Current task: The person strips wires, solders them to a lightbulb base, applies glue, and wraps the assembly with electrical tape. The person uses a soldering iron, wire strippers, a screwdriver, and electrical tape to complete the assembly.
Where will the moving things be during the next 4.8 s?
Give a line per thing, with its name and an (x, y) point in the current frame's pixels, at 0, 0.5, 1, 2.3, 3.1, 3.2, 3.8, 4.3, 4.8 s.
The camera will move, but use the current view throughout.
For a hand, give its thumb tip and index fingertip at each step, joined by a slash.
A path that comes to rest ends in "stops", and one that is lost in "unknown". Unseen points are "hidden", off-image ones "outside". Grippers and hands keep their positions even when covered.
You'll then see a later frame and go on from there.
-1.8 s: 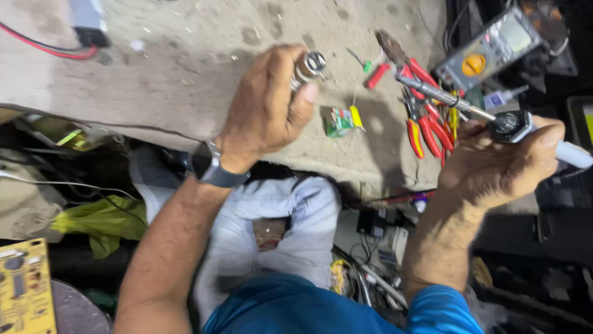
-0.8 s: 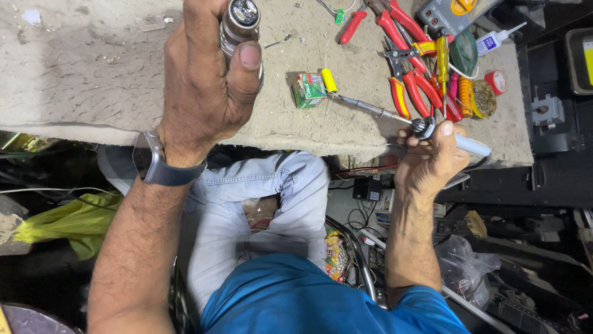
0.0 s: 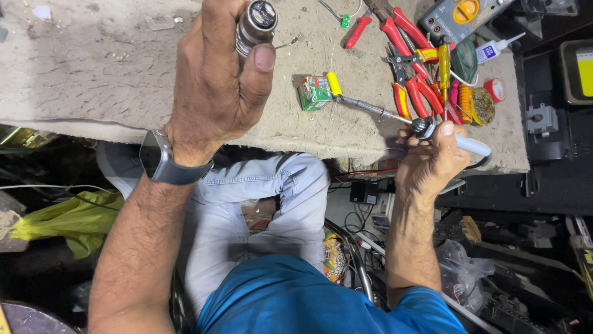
light bulb with metal base: (254, 31) (256, 28) (255, 27) (256, 23) (258, 22) (259, 20) (262, 20) (264, 21) (248, 34)
soldering iron with grey handle: (422, 128) (422, 128) (420, 122) (415, 115) (478, 41) (454, 39) (434, 35) (479, 43) (502, 138)
left hand: (260, 54)/(251, 9) (261, 52)/(247, 10) (261, 49)/(246, 2) (266, 46)/(244, 3) (269, 41)/outside (269, 42)/outside (273, 42)/outside (275, 44)/outside (266, 50)/(243, 16)
right hand: (452, 126)/(439, 138) (451, 125)/(438, 137) (449, 119)/(436, 133) (446, 111)/(431, 123) (542, 48)/(494, 62) (521, 38)/(476, 55) (489, 33)/(459, 50) (534, 63)/(499, 65) (542, 144)/(495, 152)

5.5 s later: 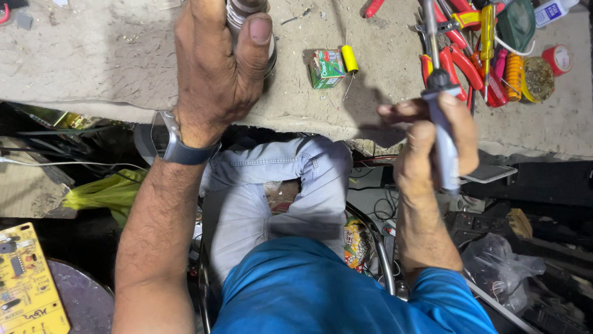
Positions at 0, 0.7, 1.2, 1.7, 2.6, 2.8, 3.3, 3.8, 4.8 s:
light bulb with metal base: (245, 9) outside outside outside outside stops
soldering iron with grey handle: (438, 82) (370, 36) (371, 34) (473, 7) outside outside (447, 29) (437, 35) (435, 28)
left hand: (259, 31)/outside (257, 26)/outside (262, 26)/outside (267, 15)/outside (267, 10)/outside (271, 9)/outside stops
right hand: (422, 123)/(450, 99) (330, 96)/(361, 54) (333, 98)/(370, 54) (383, 65)/(463, 32) outside outside (503, 52)/(492, 31) (487, 58)/(485, 34) (493, 50)/(478, 29)

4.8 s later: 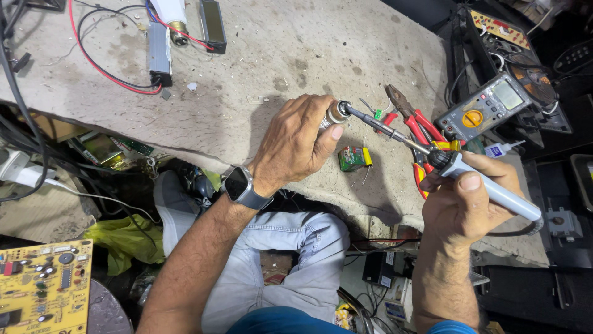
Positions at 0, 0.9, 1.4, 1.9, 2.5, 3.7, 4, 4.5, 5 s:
light bulb with metal base: (335, 114) (336, 114) (336, 114) (336, 114) (335, 113) (319, 130) stops
soldering iron with grey handle: (439, 159) (440, 157) (440, 155) (440, 156) (440, 151) (473, 219) (436, 179) (425, 164) (426, 165)
left hand: (340, 130)/(333, 99) (340, 129)/(332, 99) (340, 130)/(332, 99) (340, 130)/(332, 99) (340, 128)/(332, 98) (323, 137)/(314, 118) stops
right hand: (477, 178)/(465, 164) (479, 175)/(464, 163) (481, 173)/(464, 163) (482, 175)/(464, 163) (484, 170)/(465, 160) (502, 243)/(492, 226) (414, 206)/(436, 191) (407, 196)/(430, 173) (408, 200)/(433, 178)

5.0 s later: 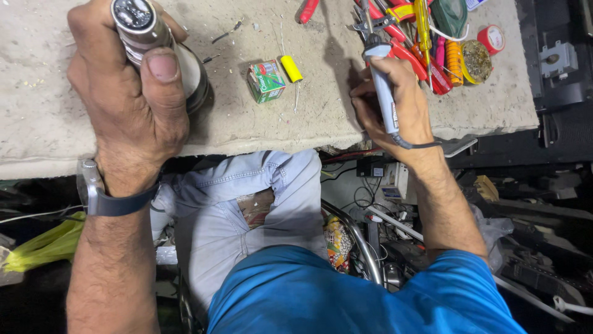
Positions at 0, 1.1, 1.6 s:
light bulb with metal base: (151, 45) (169, 3) (168, 1)
soldering iron with grey handle: (373, 44) outside outside
left hand: (155, 64)/(143, 29) (188, 28)/outside (188, 25)/outside
right hand: (361, 101)/(382, 63) outside outside

